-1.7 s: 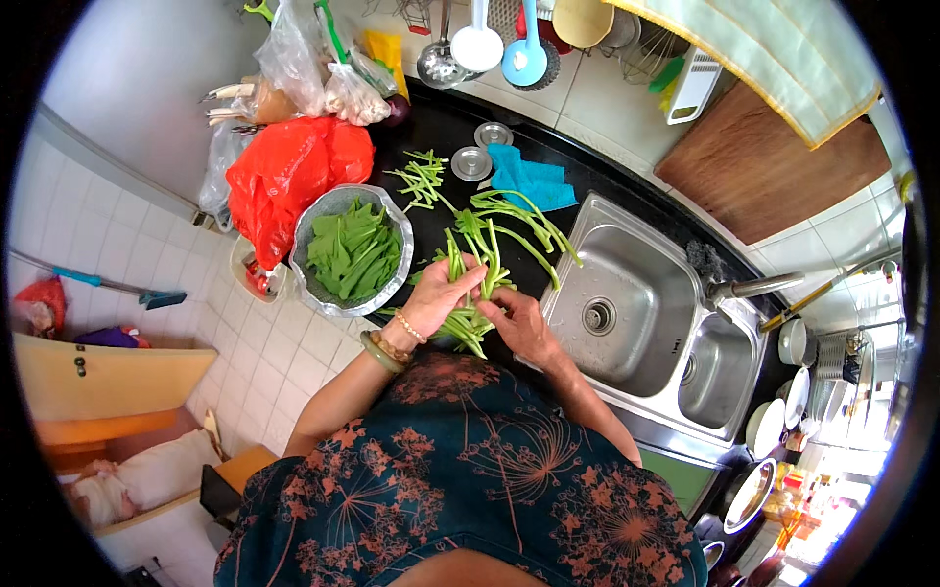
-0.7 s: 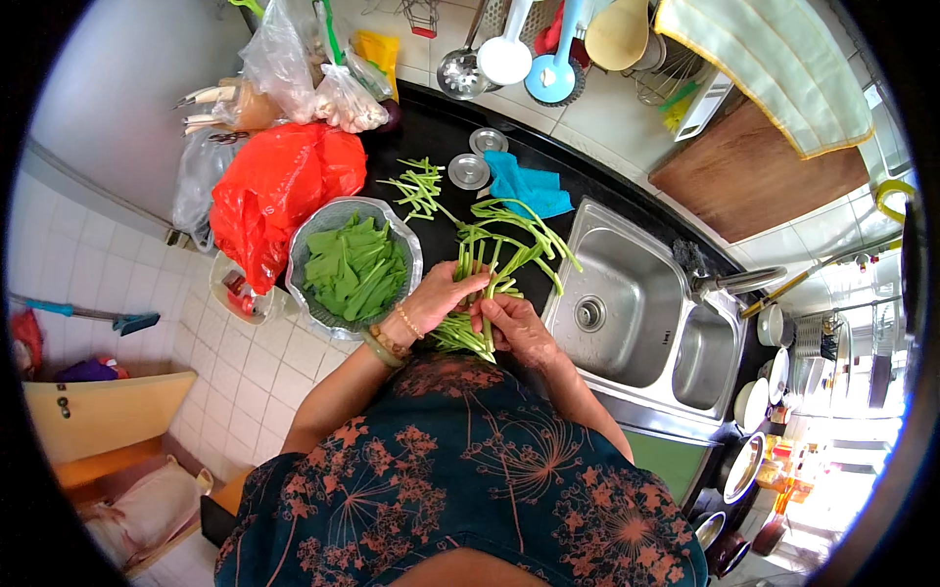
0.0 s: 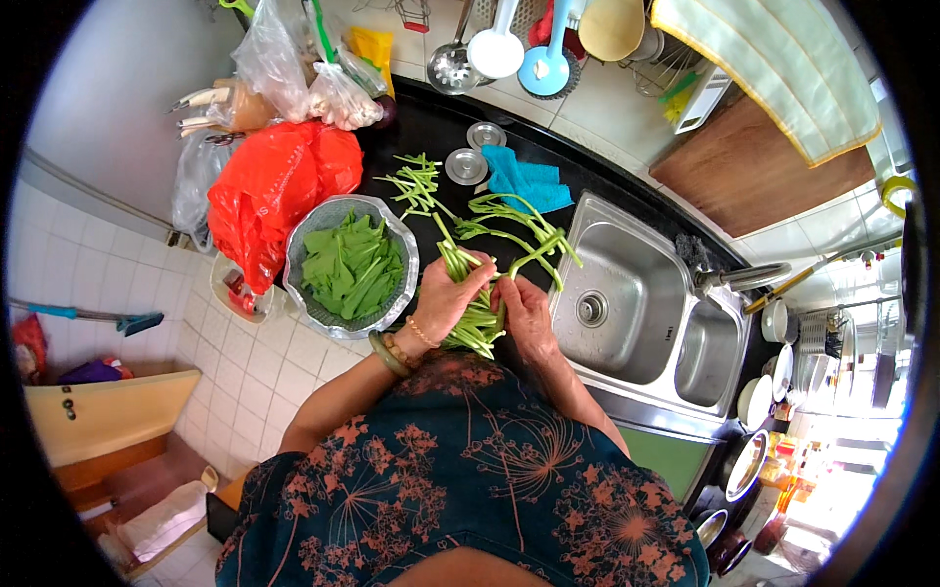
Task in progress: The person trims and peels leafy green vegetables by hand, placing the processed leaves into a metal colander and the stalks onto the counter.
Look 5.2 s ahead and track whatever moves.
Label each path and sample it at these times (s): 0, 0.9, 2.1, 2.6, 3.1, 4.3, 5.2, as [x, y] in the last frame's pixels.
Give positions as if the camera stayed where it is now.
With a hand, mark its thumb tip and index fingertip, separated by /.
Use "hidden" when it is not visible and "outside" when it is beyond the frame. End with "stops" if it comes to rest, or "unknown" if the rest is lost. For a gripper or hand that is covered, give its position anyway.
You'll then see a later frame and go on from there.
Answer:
leafy green stalk: [517, 266] [496, 262] hidden hidden hidden hidden hidden
bunch of green stem pieces: [457, 263] [475, 250] [421, 172] [416, 175] hidden hidden hidden
leafy green stalk: hidden hidden hidden [514, 255] [516, 258] [519, 257] [486, 281]
bunch of green stem pieces: hidden hidden hidden hidden [471, 260] [465, 258] [452, 266]
left hand: [488, 267]/[490, 270] [498, 268]/[489, 265] [423, 163]/[421, 168] [482, 292]/[488, 307] [488, 275]/[492, 279] [479, 261]/[486, 269] [484, 273]/[478, 275]
right hand: [503, 282]/[495, 304] [486, 289]/[491, 287] [512, 294]/[516, 286] [535, 299]/[533, 299] [507, 291]/[501, 290] [510, 289]/[497, 298] [490, 283]/[483, 286]

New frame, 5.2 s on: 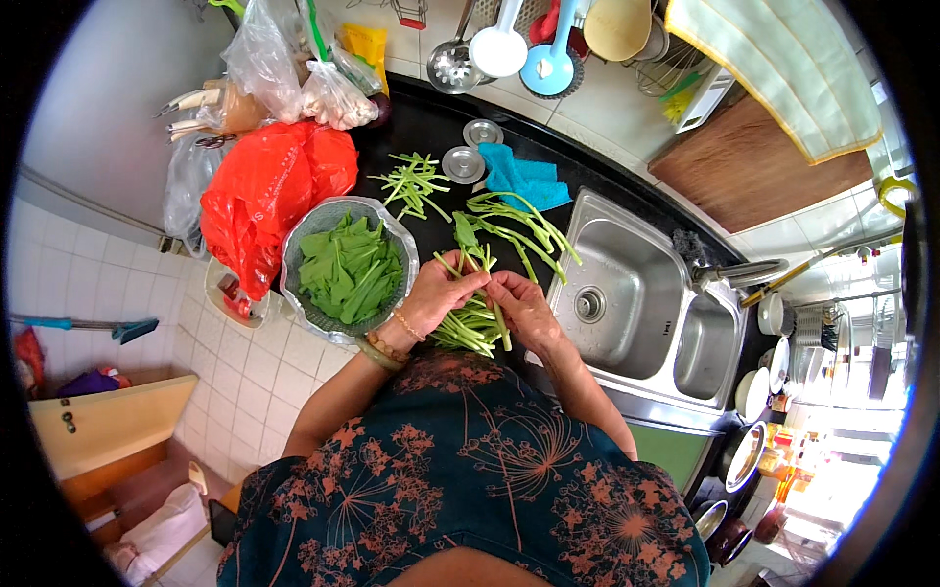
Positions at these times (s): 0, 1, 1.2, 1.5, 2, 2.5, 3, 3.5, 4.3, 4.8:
leafy green stalk: [486, 282] [523, 248] [523, 248] hidden hidden hidden hidden hidden hidden hidden
bunch of green stem pieces: [454, 269] [427, 272] [435, 274] [444, 270] [445, 271] [457, 265] [447, 258] [465, 266] [460, 258] [434, 254]
leafy green stalk: hidden hidden hidden [499, 259] [496, 263] [489, 266] [499, 275] [485, 270] [500, 261] [519, 220]
left hand: [486, 274]/[480, 277] [428, 254]/[436, 255] [436, 259]/[442, 259] [474, 275]/[475, 278] [470, 270]/[471, 279] [482, 272]/[483, 275] [461, 254]/[469, 258] [486, 275]/[493, 278] [479, 254]/[487, 258] [435, 241]/[444, 243]
right hand: [492, 284]/[484, 287] [496, 313]/[503, 303] [500, 304]/[507, 297] [505, 291]/[511, 287] [490, 294]/[483, 300] [486, 297]/[477, 303] [498, 296]/[483, 309] [489, 297]/[480, 306] [511, 265]/[499, 277] [533, 230]/[540, 230]

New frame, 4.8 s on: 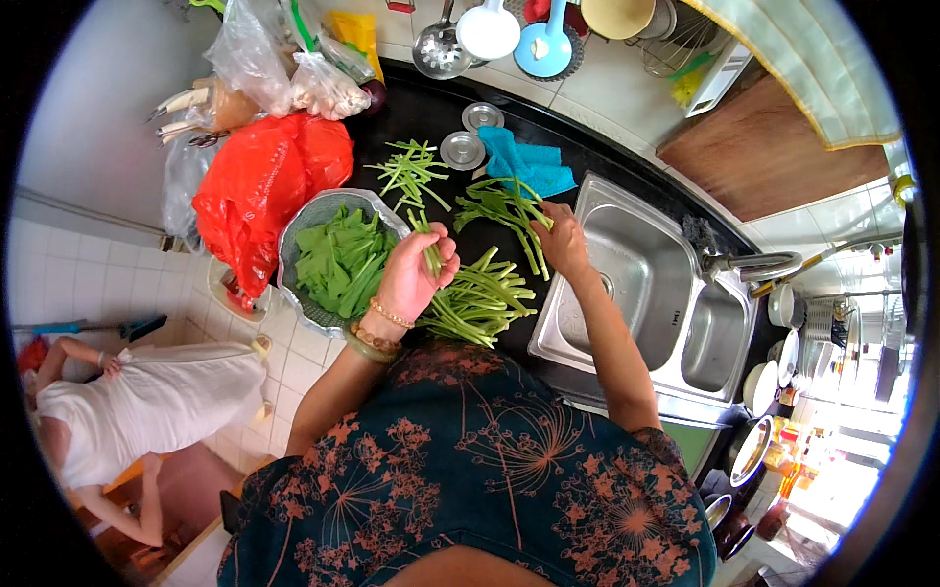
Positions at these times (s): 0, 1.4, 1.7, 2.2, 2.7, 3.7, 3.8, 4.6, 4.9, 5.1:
bunch of green stem pieces: [429, 248] [441, 252] [463, 255] [459, 253] [435, 242] [448, 248] [448, 248] [457, 244] [454, 250] [448, 251]
leafy green stalk: hidden [513, 239] [498, 245] [491, 244] [498, 239] [486, 253] [487, 253] [494, 258] [495, 262] [513, 258]
left hand: [430, 233]/[440, 235] [458, 240]/[464, 249] [486, 259]/[485, 272] [483, 259]/[480, 266] [444, 228]/[451, 238] [483, 255]/[480, 257] [481, 254]/[479, 257] [489, 259]/[483, 262] [484, 263]/[482, 267] [469, 248]/[473, 255]
right hand: [536, 218]/[543, 217] [505, 300]/[492, 313] [497, 309]/[484, 313] [485, 287]/[490, 292] [497, 303]/[482, 309] [490, 269]/[485, 278] [491, 268]/[485, 278] [490, 276]/[487, 279] [492, 279]/[486, 284] [509, 270]/[499, 277]

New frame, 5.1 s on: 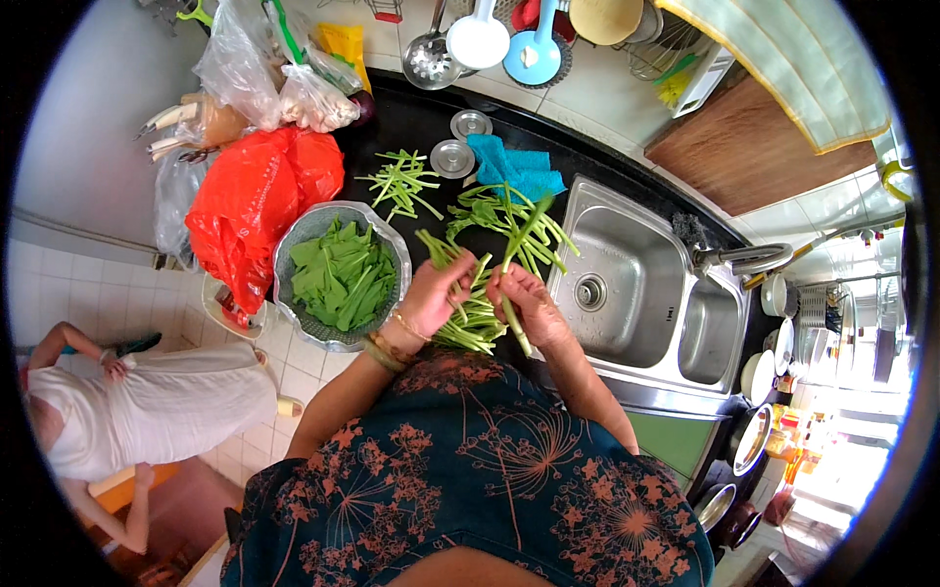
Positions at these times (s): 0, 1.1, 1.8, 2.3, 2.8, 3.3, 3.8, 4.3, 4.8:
bunch of green stem pieces: [444, 260] [392, 248] [419, 262] [459, 266] [429, 252] [452, 254] [412, 236] [446, 248] [444, 257]
leafy green stalk: [508, 264] [516, 222] hidden hidden hidden hidden hidden hidden hidden
leafy green stalk: hidden [472, 258] [512, 249] [493, 249] [516, 246] [500, 249] [523, 247] [485, 251] [498, 248]
left hand: [464, 256]/[468, 263] [406, 231]/[412, 237] [443, 255]/[457, 266] [496, 280]/[494, 284] [459, 253]/[466, 256] [481, 265]/[482, 274] [441, 237]/[447, 246] [484, 259]/[481, 260] [475, 265]/[476, 265]
right hand: [505, 276]/[495, 284] [515, 260]/[512, 251] [562, 261]/[558, 249] [500, 295]/[499, 288] [515, 298]/[497, 305] [489, 296]/[482, 309] [518, 276]/[505, 293] [489, 283]/[489, 277] [495, 280]/[485, 289]

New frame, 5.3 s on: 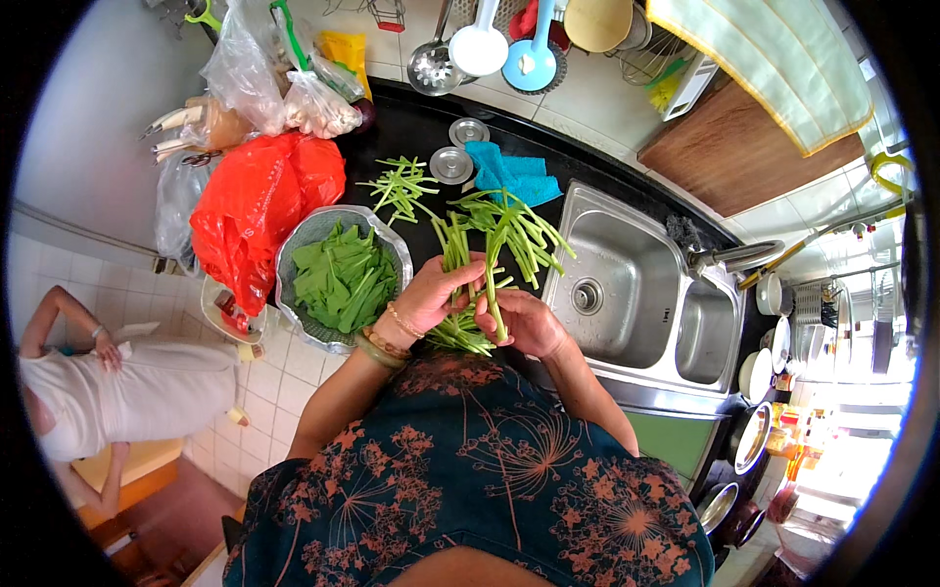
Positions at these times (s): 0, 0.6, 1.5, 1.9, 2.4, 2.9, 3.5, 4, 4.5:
bunch of green stem pieces: [457, 254] [446, 256] [449, 251] [411, 216] [396, 174] [405, 180] [405, 180] hidden hidden
leafy green stalk: [492, 264] [502, 260] [498, 259] [511, 248] [512, 209] hidden hidden hidden hidden
leafy green stalk: hidden hidden hidden hidden [469, 279] [467, 278] [492, 252] [506, 258] [480, 269]
bunch of green stem pieces: hidden hidden hidden hidden hidden hidden hidden [439, 255] [452, 276]
left hand: [475, 262]/[487, 263] [473, 260]/[475, 261] [480, 261]/[477, 261] [426, 200]/[429, 207] [401, 153]/[403, 162] [398, 155]/[394, 154] [488, 275]/[488, 274] [456, 261]/[461, 260] [487, 280]/[483, 280]
right hand: [501, 287]/[483, 312] [498, 280]/[485, 294] [491, 277]/[487, 282] [506, 271]/[506, 276] [522, 224]/[529, 219] [502, 269]/[502, 266] [498, 284]/[493, 295] [500, 291]/[494, 300] [486, 287]/[492, 282]

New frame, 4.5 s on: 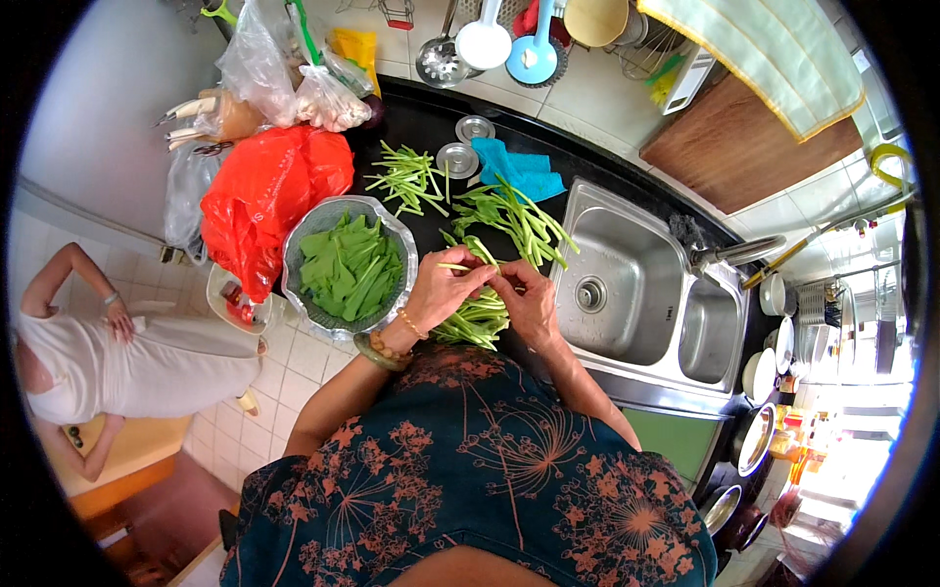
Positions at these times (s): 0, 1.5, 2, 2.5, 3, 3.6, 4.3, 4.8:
leafy green stalk: [485, 257] [496, 247] [514, 207] hidden hidden hidden hidden hidden
bunch of green stem pieces: [457, 264] [447, 245] [422, 241] [421, 232] [457, 249] [461, 244] [458, 222] [469, 243]
leafy green stalk: hidden hidden [480, 250] [490, 223] [488, 228] [482, 239] [504, 243] [495, 245]
left hand: [491, 268]/[487, 269] [476, 245]/[481, 251] [425, 224]/[432, 228] [444, 230]/[455, 243] [481, 255]/[479, 260] [483, 253]/[484, 251] [474, 231]/[478, 234] [492, 260]/[487, 267]
right hand: [490, 276]/[497, 271] [499, 257]/[491, 271] [521, 229]/[525, 220] [510, 260]/[510, 259] [486, 273]/[482, 283] [490, 281]/[479, 292] [498, 282]/[485, 298] [490, 275]/[479, 287]

